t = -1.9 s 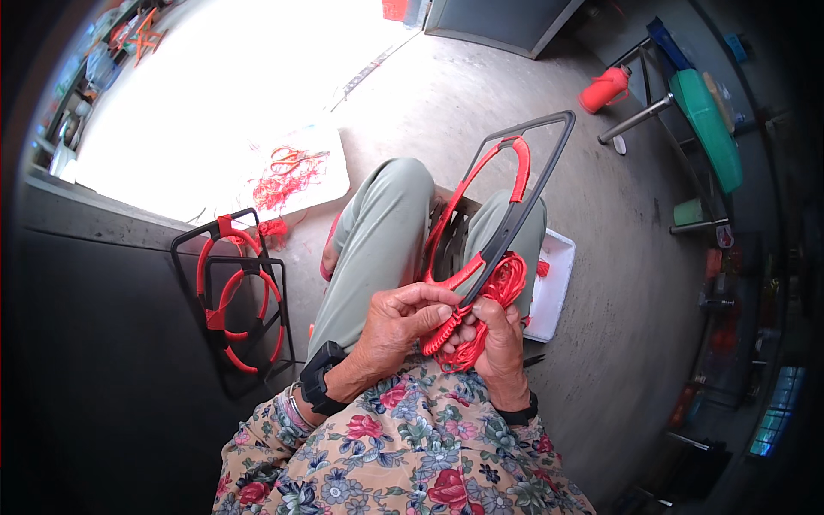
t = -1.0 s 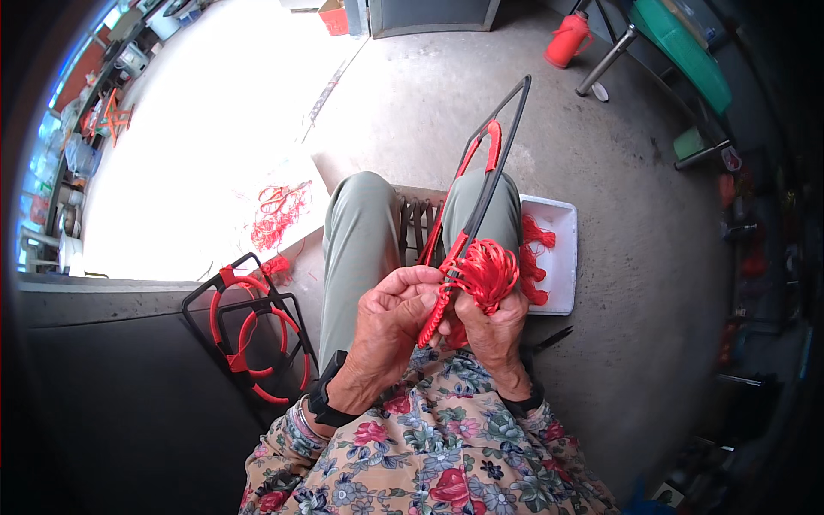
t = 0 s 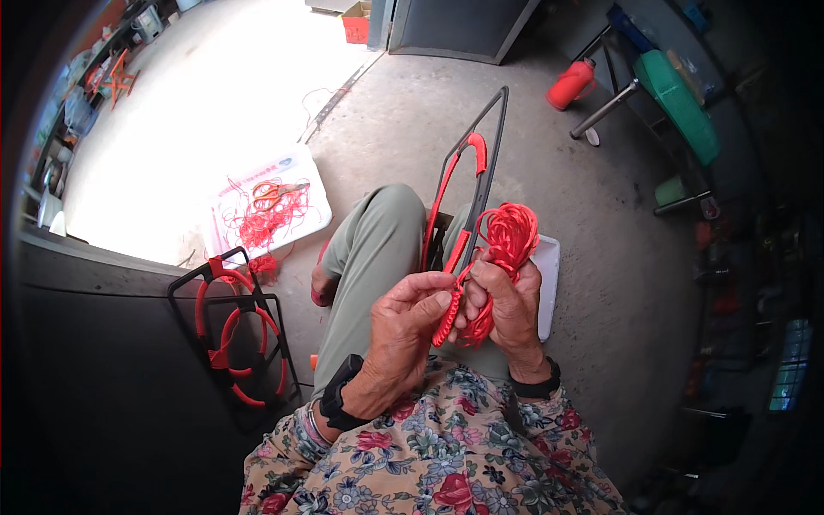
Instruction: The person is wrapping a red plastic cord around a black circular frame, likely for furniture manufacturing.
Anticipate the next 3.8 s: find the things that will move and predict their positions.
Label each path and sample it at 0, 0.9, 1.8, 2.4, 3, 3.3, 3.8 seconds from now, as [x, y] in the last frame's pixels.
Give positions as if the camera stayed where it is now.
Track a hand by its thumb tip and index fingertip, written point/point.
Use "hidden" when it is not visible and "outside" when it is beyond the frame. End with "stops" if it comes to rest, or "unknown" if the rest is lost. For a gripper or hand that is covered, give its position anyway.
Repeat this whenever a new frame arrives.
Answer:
black frame with red-wrapped ring: [463, 214] [493, 233] [508, 252] [520, 282] [513, 289] [517, 290] [520, 288]
bundle of red cord: [500, 264] [524, 303] [544, 321] [610, 339] [567, 347] [554, 343] [565, 332]
left hand: [445, 294]/[450, 280] [468, 294]/[469, 293] [467, 317]/[472, 313] [486, 342]/[484, 343] [466, 350]/[477, 346] [478, 345]/[486, 327] [469, 335]/[466, 333]
right hand: [474, 267]/[475, 266] [509, 313]/[501, 300] [548, 322]/[539, 312] [614, 330]/[607, 318] [568, 341]/[559, 331] [551, 347]/[543, 342] [570, 341]/[562, 314]

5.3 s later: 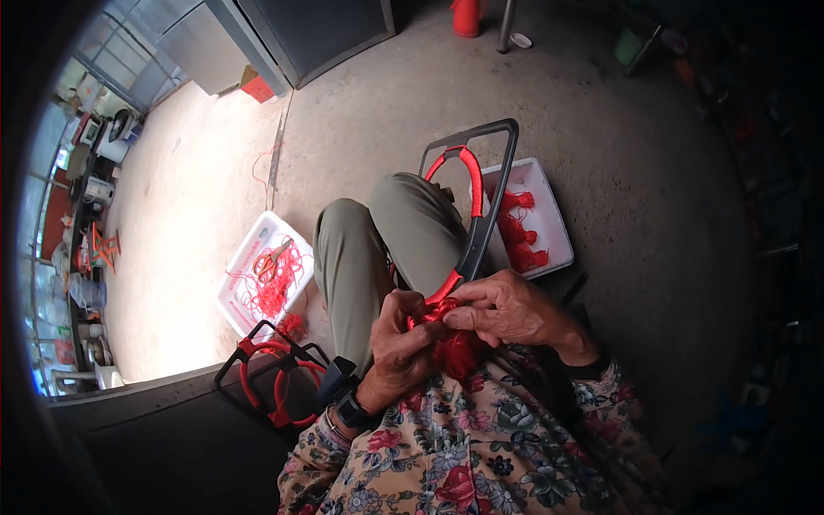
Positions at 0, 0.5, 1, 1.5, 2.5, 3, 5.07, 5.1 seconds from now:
black frame with red-wrapped ring: [457, 227] [459, 219] [463, 235] [468, 241] [468, 241] [468, 246] [409, 224] [405, 224]
bundle of red cord: [453, 337] [462, 292] [523, 183] [681, 253] [461, 287] [461, 305] [453, 269] [449, 262]
left hand: [436, 331]/[446, 327] [437, 340]/[438, 337] [441, 357]/[447, 351] [448, 330]/[450, 325] [450, 311]/[448, 309] [456, 313]/[463, 315] [390, 314]/[401, 299] [387, 313]/[399, 298]
right hand: [448, 318]/[457, 324] [491, 270]/[483, 260] [578, 173]/[558, 166] [696, 228]/[685, 229] [500, 276]/[470, 264] [502, 295]/[470, 283] [422, 296]/[425, 297] [419, 287]/[424, 290]

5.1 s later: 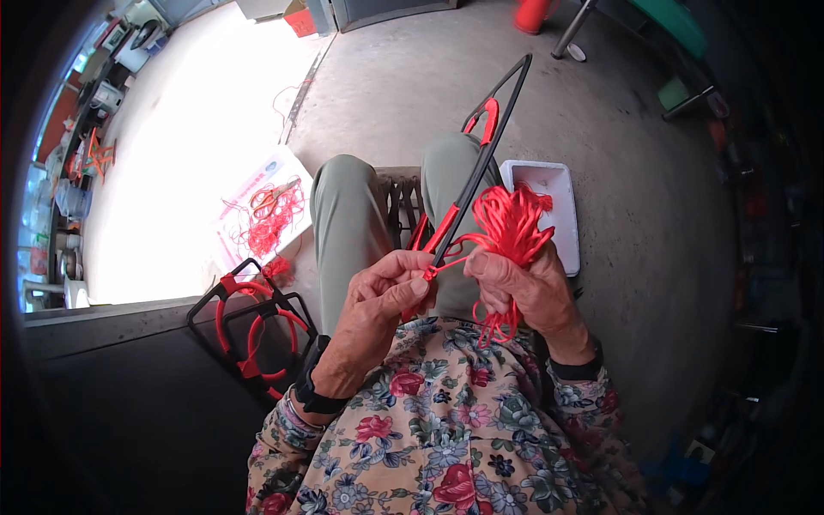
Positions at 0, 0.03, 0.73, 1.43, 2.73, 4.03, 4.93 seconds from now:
black frame with red-wrapped ring: [466, 187] [463, 186] [460, 165] [425, 163] [382, 170] [363, 182] [340, 188]
bundle of red cord: [509, 247] [509, 239] [386, 265] [377, 379] [461, 180] [412, 252] [373, 255]
left hand: [423, 278]/[434, 264] [421, 277]/[431, 263] [408, 269]/[409, 247] [418, 252]/[435, 265] [413, 269]/[414, 271] [382, 273]/[375, 268] [381, 286]/[374, 286]
right hand: [471, 268]/[467, 269] [472, 256]/[470, 261] [395, 289]/[398, 268] [389, 393]/[392, 362] [428, 201]/[431, 202] [423, 267]/[416, 238] [411, 279]/[394, 245]

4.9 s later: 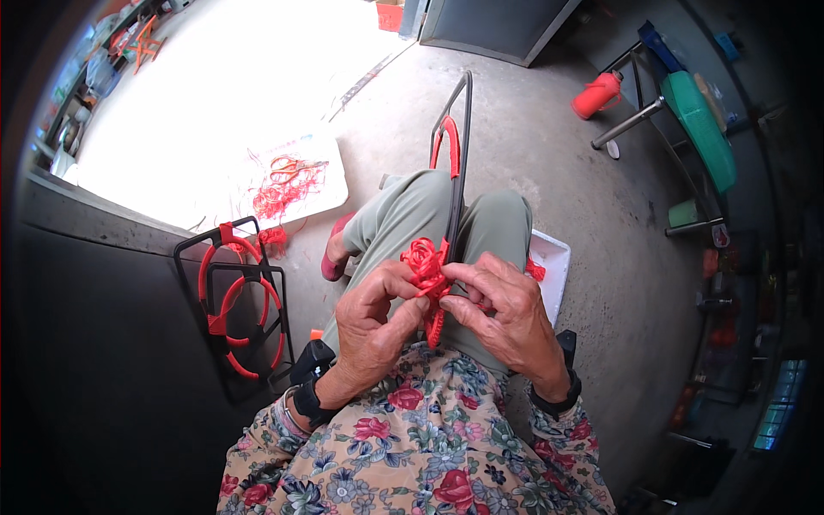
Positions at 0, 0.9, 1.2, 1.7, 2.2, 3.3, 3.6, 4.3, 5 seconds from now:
black frame with red-wrapped ring: [452, 210] [454, 207] [451, 207] [458, 215] [449, 219] [487, 229] [483, 229] [509, 243] [519, 254]
bundle of red cord: [429, 273] [423, 288] [421, 288] [498, 266] [701, 312] [505, 379] [519, 380] [477, 281] [486, 278]
left hand: [425, 302]/[420, 300] [397, 258]/[403, 262] [403, 257]/[406, 259] [403, 272]/[402, 268] [403, 279]/[442, 298] [448, 287]/[458, 300] [445, 294]/[450, 302] [465, 317]/[466, 303] [430, 291]/[442, 280]
right hand: [452, 305]/[450, 271] [450, 271]/[458, 257] [502, 229]/[506, 237] [532, 269]/[525, 242] [716, 292]/[711, 283] [486, 400]/[490, 392] [513, 382]/[520, 387] [475, 290]/[487, 237] [427, 336]/[438, 238]

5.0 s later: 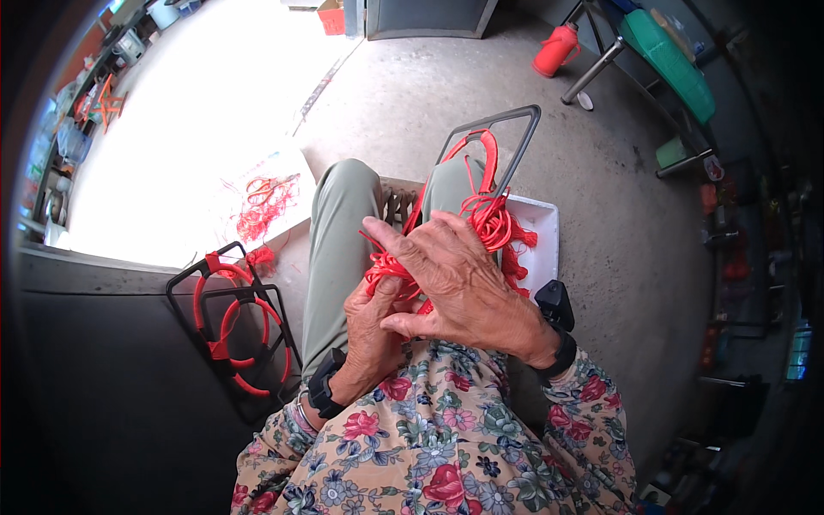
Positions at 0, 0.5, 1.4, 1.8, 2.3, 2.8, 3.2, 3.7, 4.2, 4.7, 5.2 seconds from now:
black frame with red-wrapped ring: [466, 219] [455, 218] [474, 243] [485, 254] [451, 213] [412, 184] [398, 184] [457, 208] [452, 215] [469, 212] [465, 212]
bundle of red cord: [444, 251] [430, 251] [470, 299] [540, 294] [534, 342] [555, 358] [641, 368] [318, 497] [614, 355] [667, 401] [550, 294]
left hand: [392, 276]/[406, 263] [403, 278]/[410, 276] [431, 328]/[442, 318] [442, 345]/[453, 333] [433, 305]/[436, 297] [403, 278]/[415, 244] [396, 267]/[413, 243] [459, 293]/[463, 265] [471, 310]/[457, 302] [456, 305]/[458, 299] [440, 273]/[434, 273]
right hand: [393, 322]/[376, 222] [435, 298]/[430, 285] [488, 322]/[490, 306] [555, 314]/[569, 287] [593, 381]/[599, 324] [543, 360]/[550, 348] [669, 393]/[673, 375] outside [662, 365]/[653, 347] [715, 428]/[715, 413] [541, 289]/[551, 266]

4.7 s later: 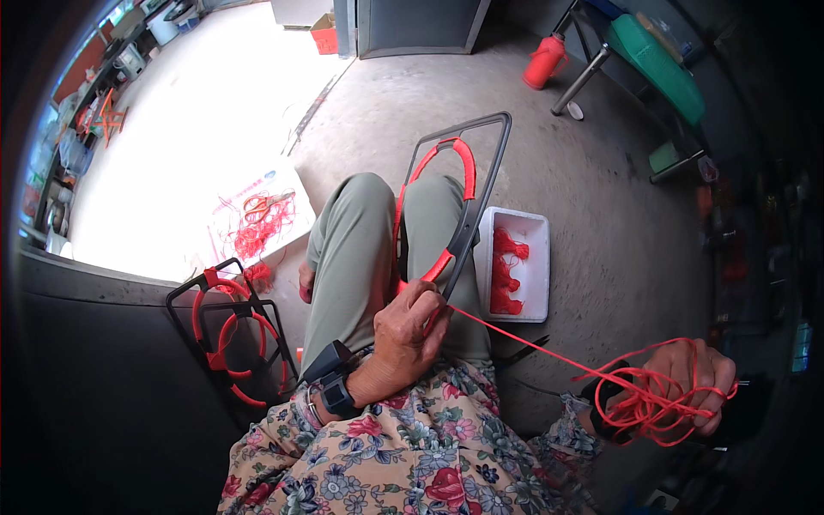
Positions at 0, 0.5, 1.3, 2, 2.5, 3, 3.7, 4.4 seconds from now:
black frame with red-wrapped ring: [445, 221] [443, 224] [430, 220] [415, 221] [406, 219] [401, 217] [408, 216] [410, 219]
bundle of red cord: [657, 397] [537, 299] [456, 310] [447, 350] [398, 292] [379, 288] [374, 288] [650, 271]
left hand: [441, 313]/[442, 306] [424, 283]/[418, 282] [399, 279]/[392, 277] [372, 277]/[383, 266] [375, 311]/[384, 293] [356, 312]/[356, 295] [361, 300]/[360, 285] [371, 293]/[382, 270]
right hand: [710, 420]/[710, 405] [527, 295]/[537, 272] [462, 319]/[473, 286] [464, 364]/[459, 335] [406, 313]/[414, 294] [398, 307]/[406, 283] [424, 301]/[419, 278] [672, 262]/[658, 264]

